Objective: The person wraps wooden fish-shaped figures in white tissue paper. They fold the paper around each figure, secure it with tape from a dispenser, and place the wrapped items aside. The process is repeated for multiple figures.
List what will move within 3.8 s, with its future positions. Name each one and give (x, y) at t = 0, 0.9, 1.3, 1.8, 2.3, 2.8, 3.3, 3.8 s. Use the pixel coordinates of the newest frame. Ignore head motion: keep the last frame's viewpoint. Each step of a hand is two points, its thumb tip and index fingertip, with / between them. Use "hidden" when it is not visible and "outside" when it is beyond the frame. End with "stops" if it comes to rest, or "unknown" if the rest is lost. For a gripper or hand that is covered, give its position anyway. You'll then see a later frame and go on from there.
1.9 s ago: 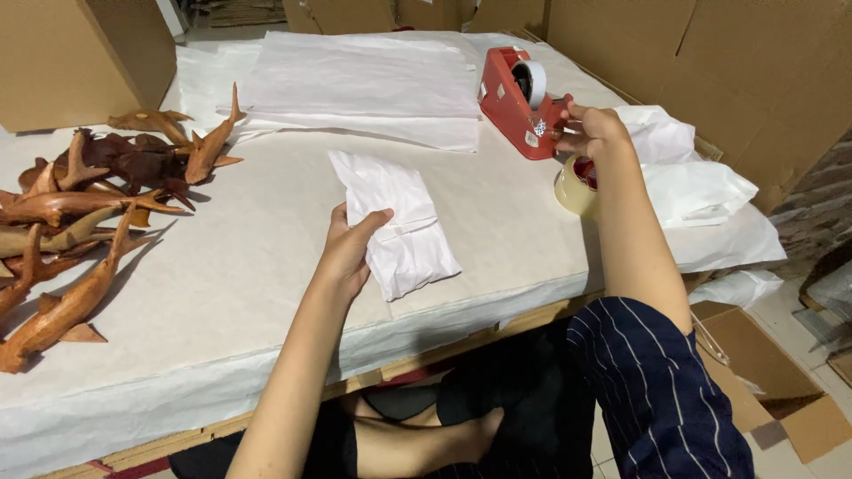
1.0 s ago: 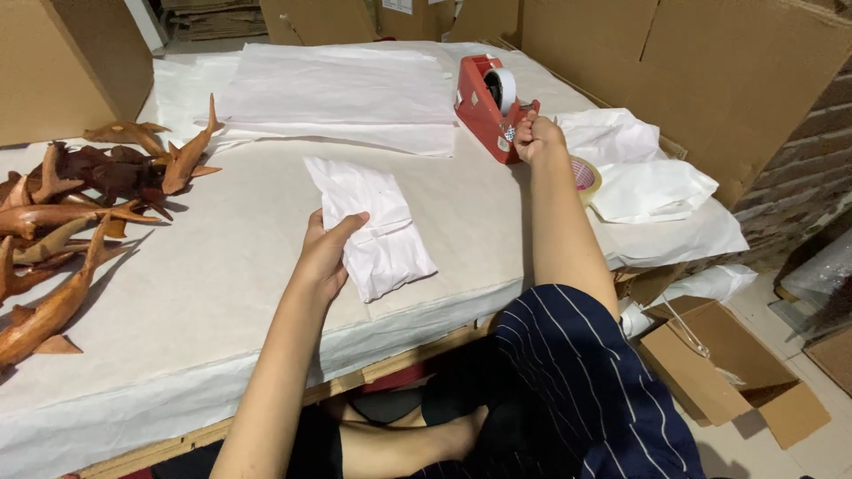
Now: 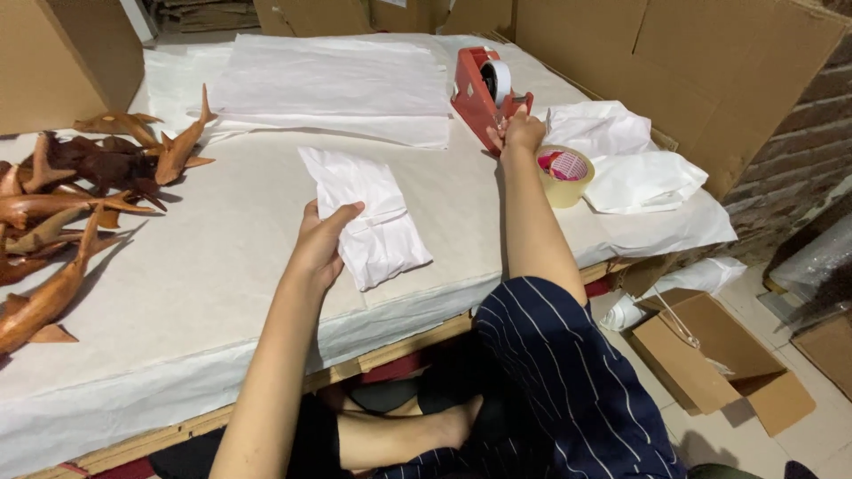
white paper-wrapped package: (367, 217) (371, 215) (373, 217) (374, 218) (372, 218) (372, 214) (371, 215) (331, 190)
left hand: (363, 201)/(336, 196) (368, 202)/(341, 196) (367, 202)/(341, 197) (370, 203)/(343, 197) (370, 203)/(344, 197) (370, 202)/(342, 196) (368, 201)/(340, 194) (337, 186)/(291, 180)
right hand: (526, 107)/(512, 118) (475, 122)/(505, 120) (517, 103)/(492, 119) (529, 103)/(490, 122) (504, 97)/(494, 108) (501, 101)/(490, 111) (493, 116)/(479, 126) (406, 130)/(401, 127)

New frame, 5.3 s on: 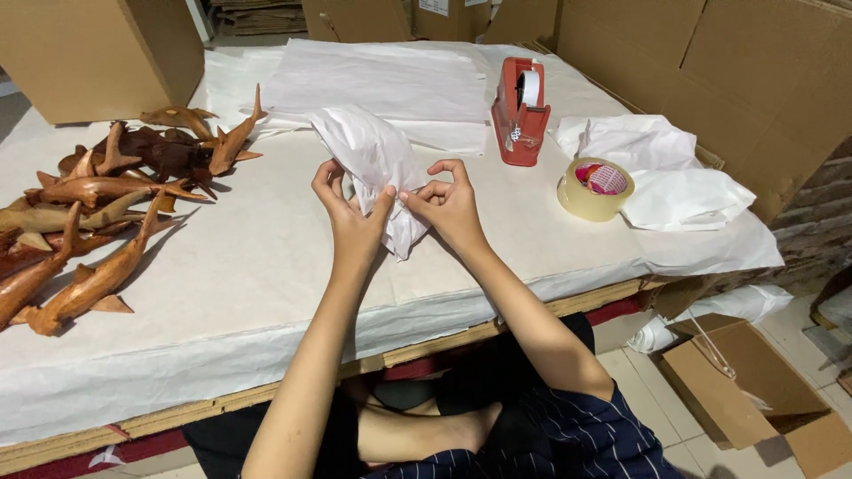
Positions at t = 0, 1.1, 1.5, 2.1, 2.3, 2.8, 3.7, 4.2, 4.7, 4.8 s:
white paper-wrapped package: (375, 170) (378, 174) (375, 176) (369, 177) (354, 165) (398, 138) (725, 136) (701, 151) (697, 167) (697, 179)
left hand: (390, 189)/(335, 163) (390, 188)/(342, 164) (391, 187)/(342, 164) (381, 187)/(333, 176) (375, 180)/(334, 173) (418, 207)/(381, 148) (427, 199)/(413, 173) (428, 199)/(418, 175) stops
right hand: (401, 196)/(429, 172) (398, 189)/(409, 182) (395, 200)/(407, 182) (387, 236)/(403, 160) (367, 279)/(363, 187) (407, 214)/(434, 152) (707, 142)/(733, 149) (663, 164)/(688, 165) (756, 172)/(737, 157) (786, 155)/(742, 163)

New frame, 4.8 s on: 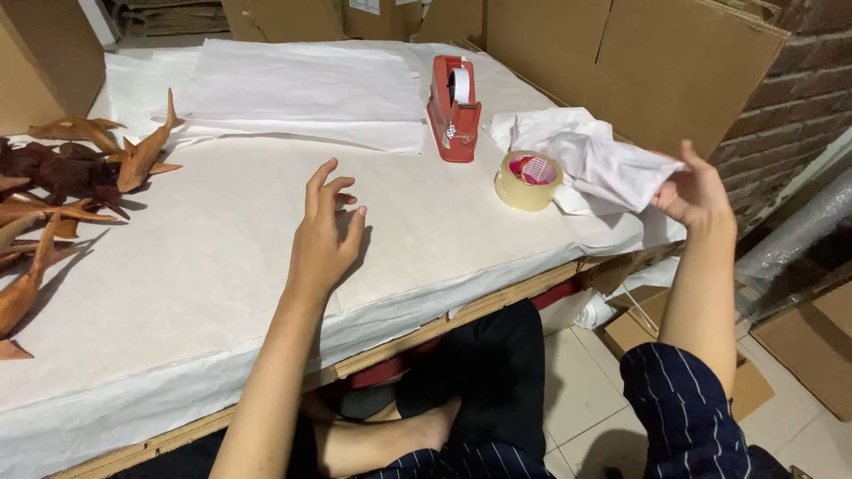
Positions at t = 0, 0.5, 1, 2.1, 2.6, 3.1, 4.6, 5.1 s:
white paper-wrapped package: (612, 169) (629, 160) (620, 147) (627, 141) (623, 155) stops
white tissue paper sheet: (304, 82) (304, 82) (304, 82) (304, 82) (304, 82) (294, 81) (312, 215) (314, 218)
left hand: (361, 210)/(354, 185) (363, 210)/(356, 186) (362, 212)/(357, 189) (366, 213)/(359, 191) (365, 219)/(363, 208) (378, 237)/(361, 216) (327, 289)/(308, 263) (150, 311)/(137, 302)
right hand: (681, 144)/(648, 152) (657, 164)/(657, 167) (663, 147)/(673, 150) (559, 151)/(586, 120) (472, 148)/(481, 120) (346, 130)/(337, 120) (398, 305)/(380, 276) (442, 254)/(426, 232)

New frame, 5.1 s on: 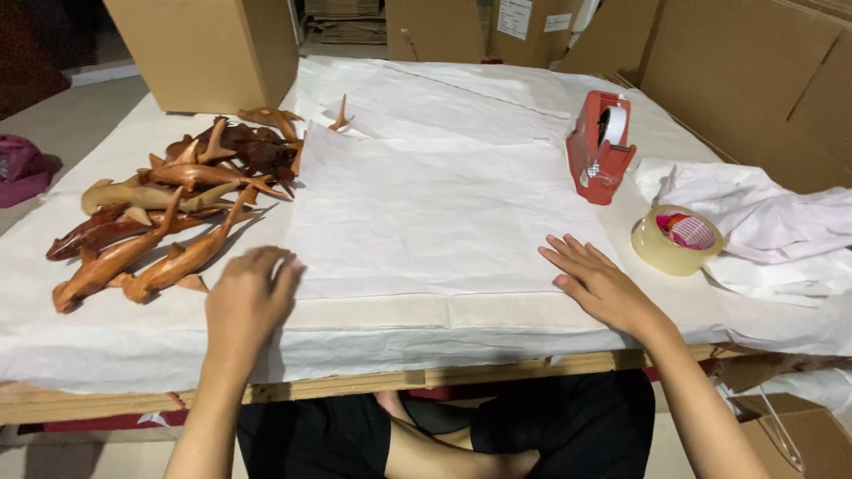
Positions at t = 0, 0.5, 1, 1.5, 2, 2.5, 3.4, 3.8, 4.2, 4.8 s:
white tissue paper sheet: (439, 217) (433, 223) (433, 223) (433, 223) (433, 223) (433, 223) (433, 223) (433, 223) (433, 223) (428, 264)
wooden fish figure with white label: (246, 140) (257, 142) (232, 110) (427, 146) (444, 198) (442, 207) (445, 209) (448, 211) (460, 239) (460, 239)
left hand: (299, 263)/(290, 254) (275, 161)/(257, 133) (217, 101)/(206, 91) (355, 151)/(362, 152) (406, 213)/(397, 192) (410, 212)/(407, 198) (404, 218)/(403, 196) (402, 215)/(400, 196) (389, 190)/(383, 174) (302, 347)/(325, 325)
right hand: (552, 279)/(539, 253) (555, 281)/(544, 253) (555, 281)/(542, 252) (506, 175)/(529, 144) (498, 197)/(510, 184) (486, 204)/(488, 191) (479, 221)/(472, 199) (484, 215)/(475, 197) (513, 193)/(516, 166) (580, 346)/(562, 320)

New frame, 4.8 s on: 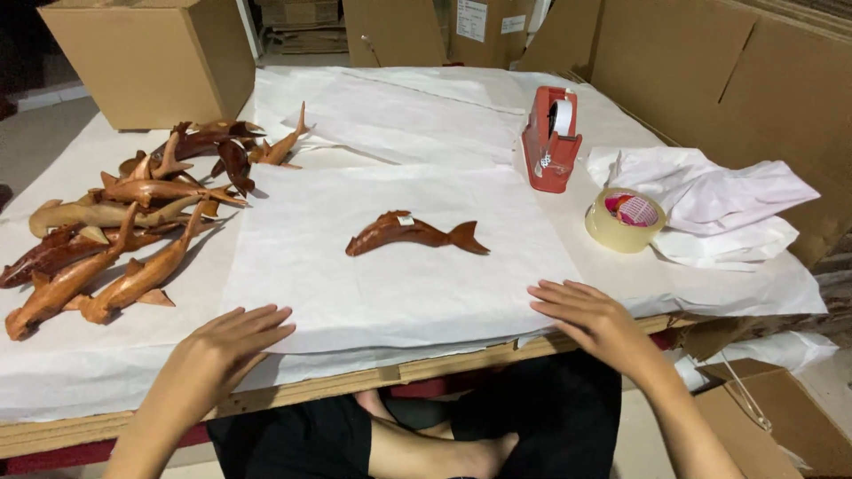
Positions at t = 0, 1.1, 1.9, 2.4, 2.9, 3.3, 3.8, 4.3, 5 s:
white tissue paper sheet: (397, 259) (399, 223) (393, 217) (400, 227) (407, 236) (405, 231) (412, 243) (413, 257) (403, 260)
left hand: (273, 352)/(295, 328) (370, 211)/(369, 189) (406, 238)/(404, 216) (407, 256)/(407, 231) (415, 270)/(418, 243) (433, 262)/(419, 249) (431, 256)/(422, 249) (392, 272)/(356, 272) (323, 290)/(334, 282)
right hand: (548, 327)/(529, 303) (503, 215)/(505, 205) (450, 212)/(442, 223) (493, 215)/(487, 220) (488, 204)/(484, 184) (448, 190)/(446, 185) (464, 226)/(459, 222) (466, 278)/(459, 269) (470, 268)/(468, 260)

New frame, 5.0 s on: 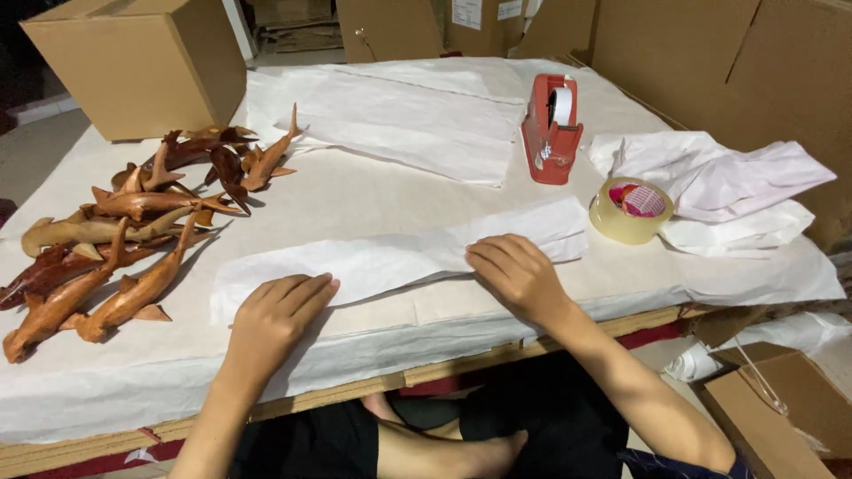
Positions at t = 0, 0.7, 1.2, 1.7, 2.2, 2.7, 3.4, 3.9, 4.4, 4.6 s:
left hand: (322, 296)/(332, 287) (321, 295)/(329, 290) (317, 296)/(330, 289) (321, 298)/(335, 286) (324, 299)/(335, 286) (319, 296)/(333, 287) (351, 315)/(349, 289) (425, 263)/(432, 244) (413, 280)/(412, 286) (414, 279)/(413, 284)
right hand: (471, 267)/(469, 258) (572, 246)/(597, 216) (585, 233)/(595, 206) (557, 230)/(571, 209) (577, 230)/(584, 211) (551, 247)/(571, 219) (445, 270)/(435, 260) (451, 263)/(439, 253) (449, 283)/(445, 276) (440, 282)/(443, 275)

